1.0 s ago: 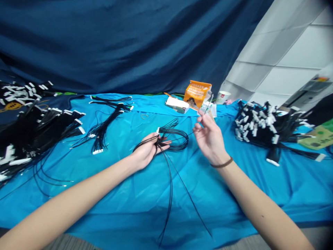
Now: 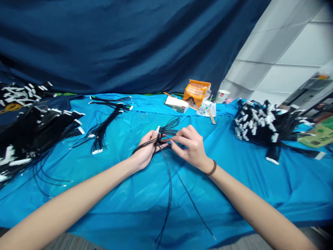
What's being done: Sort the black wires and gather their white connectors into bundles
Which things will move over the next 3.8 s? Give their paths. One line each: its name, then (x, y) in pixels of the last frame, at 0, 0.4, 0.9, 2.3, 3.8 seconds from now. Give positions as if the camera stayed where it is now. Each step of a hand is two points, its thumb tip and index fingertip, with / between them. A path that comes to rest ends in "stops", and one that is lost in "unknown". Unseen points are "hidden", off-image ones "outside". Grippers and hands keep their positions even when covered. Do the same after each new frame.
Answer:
left hand: (159, 132)/(161, 136) (159, 131)/(161, 135) (162, 132)/(163, 138) (162, 139)/(163, 139) (158, 129)/(159, 135)
right hand: (172, 141)/(171, 143) (173, 142)/(174, 145) (172, 144)/(171, 145) (166, 154)/(162, 155) (172, 139)/(170, 144)

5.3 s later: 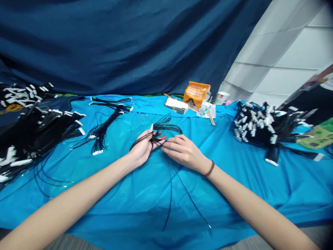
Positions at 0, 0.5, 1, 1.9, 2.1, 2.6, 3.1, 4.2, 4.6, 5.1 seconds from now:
black wire bundle with white connectors: (158, 137) (159, 138) (159, 137) (161, 139) (162, 139) (162, 139) (165, 140) (159, 137) stops
left hand: (154, 133)/(154, 133) (155, 134)/(156, 134) (156, 130)/(159, 134) (159, 131)/(162, 137) (160, 131)/(162, 137) (160, 132)/(163, 137) (165, 136)/(166, 142) (153, 130)/(155, 133) stops
right hand: (167, 153)/(161, 152) (183, 128)/(177, 131) (172, 140)/(171, 143) (172, 139)/(172, 142) (172, 140)/(172, 143) (171, 141)/(172, 146) (170, 143)/(169, 145) (186, 127)/(180, 123) (172, 142)/(174, 148) (173, 144)/(173, 152)

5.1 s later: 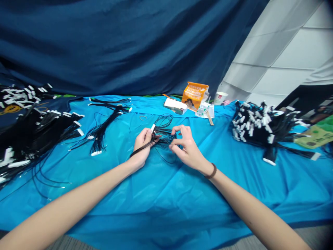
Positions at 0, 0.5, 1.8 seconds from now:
right hand: (171, 144)/(171, 152) (171, 143)/(171, 153) (166, 145)/(163, 144)

